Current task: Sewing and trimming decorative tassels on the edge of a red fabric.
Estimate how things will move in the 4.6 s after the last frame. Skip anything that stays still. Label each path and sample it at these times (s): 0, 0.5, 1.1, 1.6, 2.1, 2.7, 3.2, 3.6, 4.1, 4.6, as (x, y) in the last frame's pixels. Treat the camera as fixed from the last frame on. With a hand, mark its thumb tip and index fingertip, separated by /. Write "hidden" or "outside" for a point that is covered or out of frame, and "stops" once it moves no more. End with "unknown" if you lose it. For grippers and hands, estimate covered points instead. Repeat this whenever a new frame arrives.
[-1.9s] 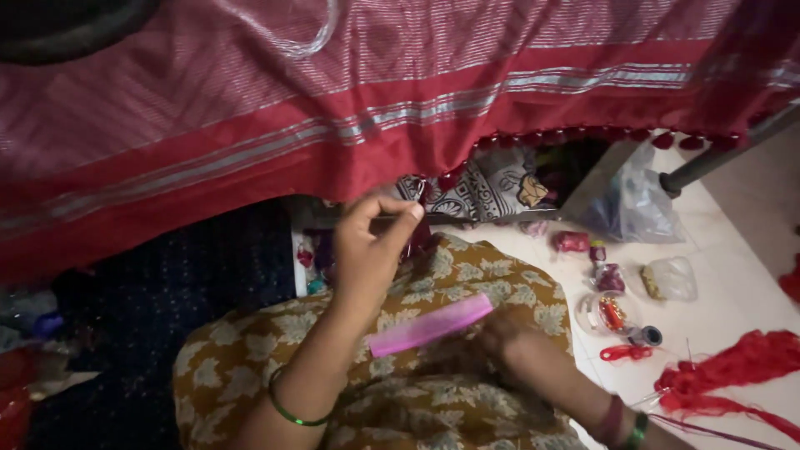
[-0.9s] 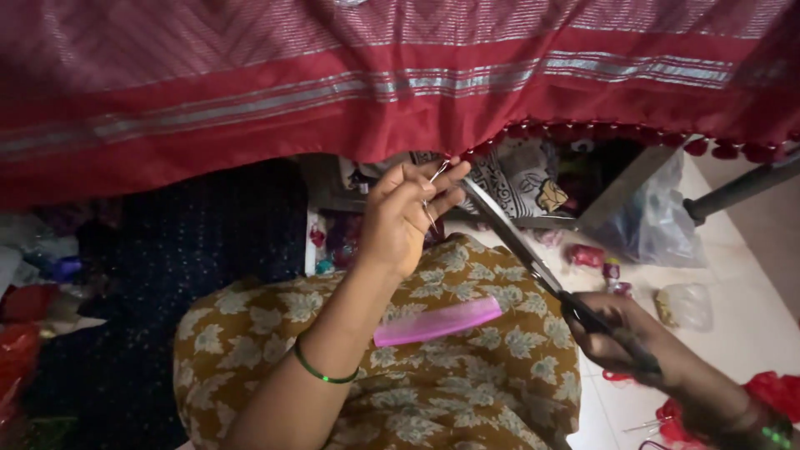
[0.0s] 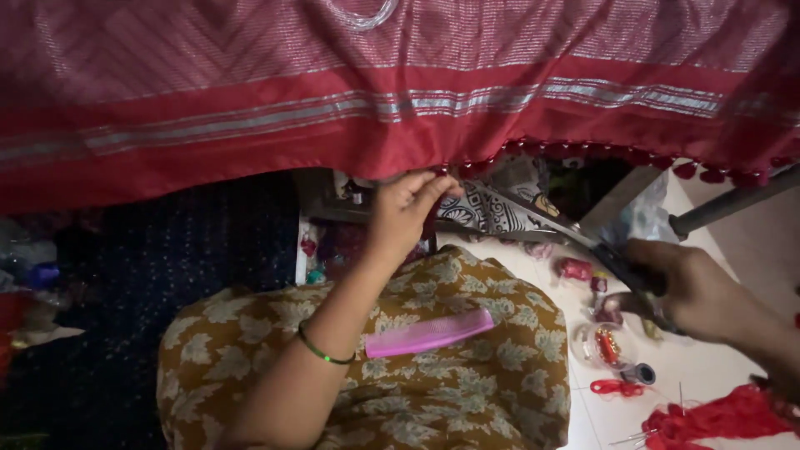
black-handled scissors: (575, 235) (544, 202) (544, 227) hidden hidden (509, 373) stops
red fabric with silver stripes: (412, 87) (412, 87) (412, 87) (412, 87) (412, 87) (451, 113) (445, 120) (448, 123) (431, 117) (429, 112)
dark red thread bundle: (431, 217) (427, 227) (361, 305) (322, 350) (307, 366) (524, 201) (515, 228) (493, 220) (474, 217) (446, 217)
left hand: (446, 181)/(455, 183) (445, 192)/(454, 198) (433, 209)/(441, 211) (298, 388)/(312, 392) (242, 388)/(260, 389) (480, 186)/(478, 167) (466, 186)/(480, 189) (450, 188)/(452, 167) (440, 209)/(439, 188) (444, 201)/(458, 221)
right hand: (612, 311)/(627, 272) (584, 253)/(583, 215) (567, 277)/(570, 250) (522, 378)/(496, 364) (376, 333)/(354, 326) (503, 237)/(507, 215) (507, 239)/(509, 231) (474, 217)/(466, 212) (476, 218)/(471, 207) (461, 220)/(455, 213)

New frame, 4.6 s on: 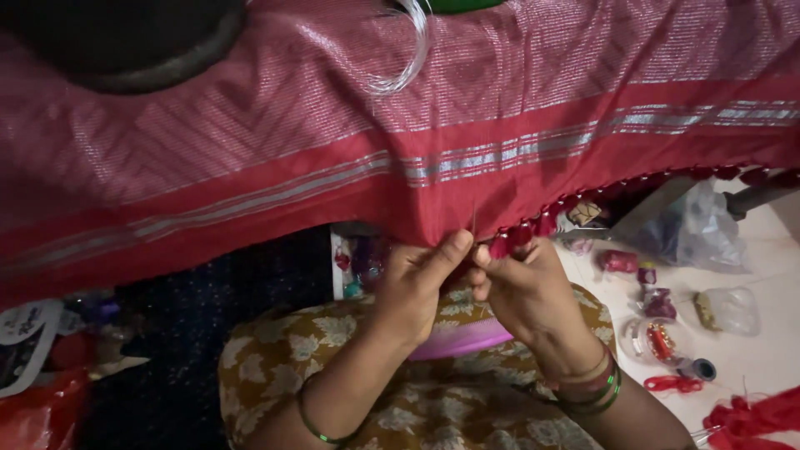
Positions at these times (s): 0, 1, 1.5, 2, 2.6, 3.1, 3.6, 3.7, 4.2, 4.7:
pink comb: (462, 339) (462, 339) (462, 339) (462, 339) (462, 339) (462, 339) (473, 347) (468, 353) (573, 243) (535, 253)
red fabric with silver stripes: (438, 144) (383, 144) (396, 150) (418, 149) (441, 152) (437, 157) (442, 152) (436, 147) (430, 135) (420, 133)
dark red thread bundle: (462, 269) (470, 250) (546, 152) (590, 257) (469, 252) (486, 251) (460, 252) (454, 253) (451, 234) (452, 260)
left hand: (461, 239)/(477, 259) (467, 217)/(488, 223) (454, 209)/(469, 202) (461, 252)/(472, 235) (461, 253)/(472, 248) (475, 221)/(469, 229) (475, 213)/(482, 224) (468, 215)/(480, 224) (456, 214)/(464, 221) (452, 211)/(460, 220)
right hand: (481, 254)/(474, 246) (533, 182)/(543, 192) (680, 132)/(688, 132) (779, 380)/(765, 378) (504, 226)/(470, 221) (504, 244)/(497, 242) (476, 364)/(462, 347) (489, 356)/(468, 338) (523, 251)/(508, 247) (518, 258)/(502, 248)

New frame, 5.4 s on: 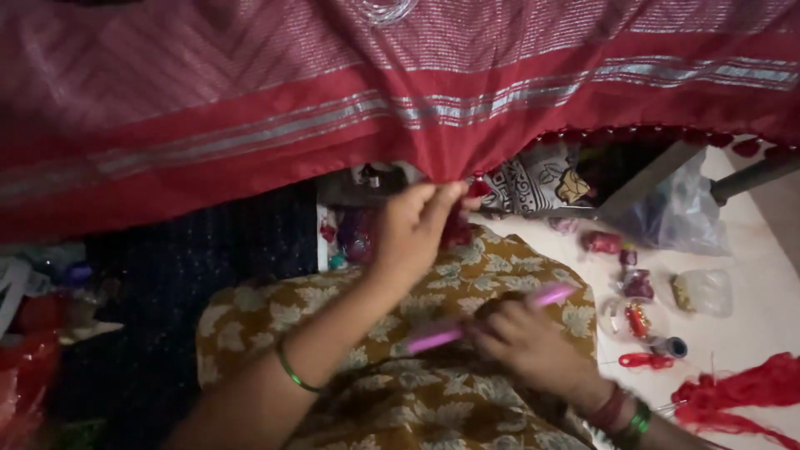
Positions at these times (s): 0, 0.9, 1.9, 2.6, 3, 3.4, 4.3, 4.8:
pink comb: (490, 318) (455, 336) stops
red fabric with silver stripes: (425, 94) (425, 104) (426, 114) (408, 106) (417, 100) (416, 105) (416, 96) (417, 97)
dark red thread bundle: (456, 228) (460, 235) (469, 254) (446, 241) (446, 253) (452, 252) (418, 261) (419, 256)
left hand: (456, 193)/(465, 201) (468, 209)/(471, 218) (467, 207)/(471, 213) (441, 193)/(455, 197) (450, 211)/(464, 210) (458, 204)/(474, 208) (451, 217)/(449, 209) (439, 211)/(436, 205)
right hand: (478, 345)/(466, 323) (474, 230)/(468, 234) (494, 101)/(505, 107) unknown

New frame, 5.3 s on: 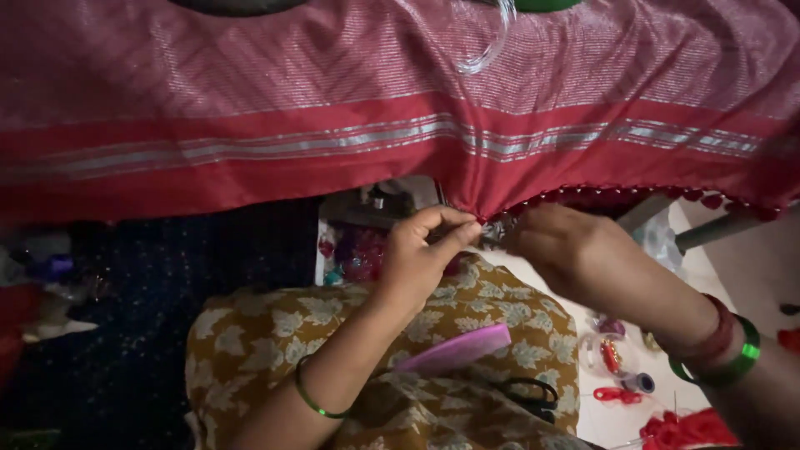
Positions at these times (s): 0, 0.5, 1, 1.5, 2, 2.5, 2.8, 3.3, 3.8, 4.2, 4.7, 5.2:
dark red thread bundle: (455, 262) (458, 264) (460, 265) (462, 266) (463, 258) (464, 250) (466, 260) (479, 248) (477, 257) (475, 264) hidden hidden
left hand: (473, 228)/(473, 224) (449, 220)/(447, 217) (465, 229)/(461, 217) (470, 234)/(469, 225) (466, 232)/(477, 215) (480, 236)/(469, 228) (482, 224)/(470, 221) (479, 228)/(470, 224) (477, 243)/(485, 233) (477, 237)/(473, 236) (483, 241)/(483, 238) (495, 264)/(494, 254)
right hand: (528, 250)/(513, 235) (465, 202)/(436, 185) (483, 198)/(469, 186) (535, 245)/(511, 228) (486, 206)/(468, 195) (495, 225)/(489, 225) (498, 229)/(490, 226) (494, 227)/(490, 222) (518, 249)/(511, 233) (506, 239)/(500, 214) (511, 242)/(509, 227) (511, 234)/(515, 229)

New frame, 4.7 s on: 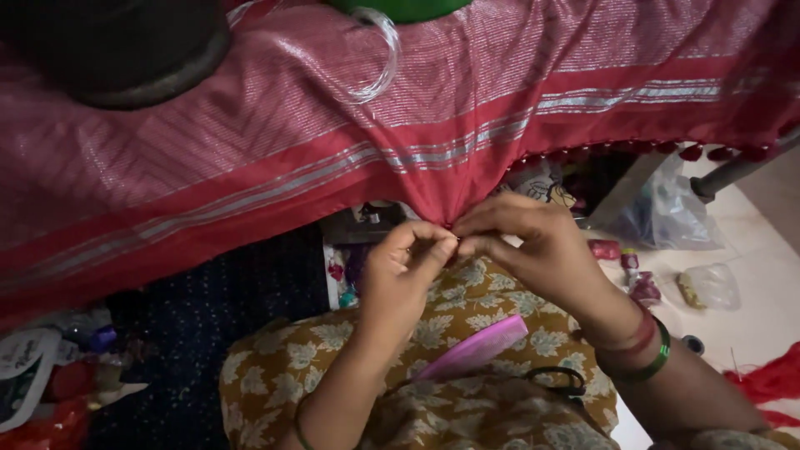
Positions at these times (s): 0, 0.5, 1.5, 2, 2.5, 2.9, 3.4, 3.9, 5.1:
black-handled scissors: (542, 384) (542, 384) (542, 384) (542, 384) (542, 384) (542, 384) (542, 384) (542, 384) (556, 361)
red fabric with silver stripes: (412, 140) (413, 141) (409, 145) (399, 142) (401, 141) (404, 137) (408, 141) (406, 146) (394, 106)
dark red thread bundle: hidden hidden (453, 253) (454, 263) (455, 275) stops
short silver thread: hidden (462, 230) (455, 233) (447, 225) (439, 217) (450, 227) (464, 238) (458, 239) (421, 205)
left hand: (449, 243)/(449, 239) (465, 264)/(462, 255) (434, 232)/(428, 236) (455, 246)/(455, 240) (428, 246)/(423, 240) (450, 243)/(446, 241) (460, 251)/(455, 246) (431, 229)/(429, 231) (417, 215)/(411, 218)
right hand: (473, 241)/(465, 227) (475, 231)/(478, 225) (497, 243)/(469, 231) (478, 242)/(470, 230) (451, 249)/(433, 224) (475, 250)/(467, 236) (481, 255)/(484, 239) (490, 237)/(498, 239) (590, 412)/(593, 397)

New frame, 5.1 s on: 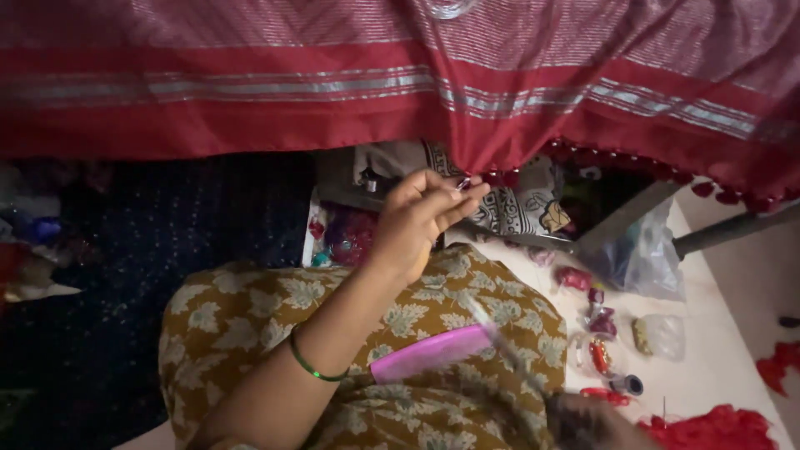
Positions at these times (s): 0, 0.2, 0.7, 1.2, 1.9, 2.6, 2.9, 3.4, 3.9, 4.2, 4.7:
black-handled scissors: (532, 379) (545, 305) (566, 309) (615, 266) (571, 225) (532, 234) (522, 345) (515, 352) (507, 360) stops
red fabric with silver stripes: (456, 81) (459, 82) (446, 83) (446, 83) (446, 83) (446, 83) (446, 83) (446, 83) (446, 83) (453, 107) (439, 119)
dark red thread bundle: (494, 257) (494, 257) (494, 257) (494, 257) (444, 212) (432, 226) (380, 309) (354, 321) (511, 210) (508, 250) (453, 240)
left hand: (454, 194)/(448, 195) (447, 195)/(446, 198) (427, 168)/(416, 169) (430, 170)/(432, 155) (455, 188)/(462, 187) (441, 207)/(449, 212) (371, 313)/(380, 316) (322, 323)/(337, 328) (452, 202)/(454, 179) (474, 168)/(488, 183) (453, 208)/(457, 205)
right hand: (558, 433)/(562, 420) (585, 379)/(577, 371) (573, 358)/(588, 350) (649, 332)/(654, 311) (594, 278)/(601, 232) (551, 288)/(557, 265) (553, 372)/(546, 354) (394, 318)/(388, 308) (491, 234)/(494, 233) (513, 244)/(515, 237) (472, 225)/(463, 224)

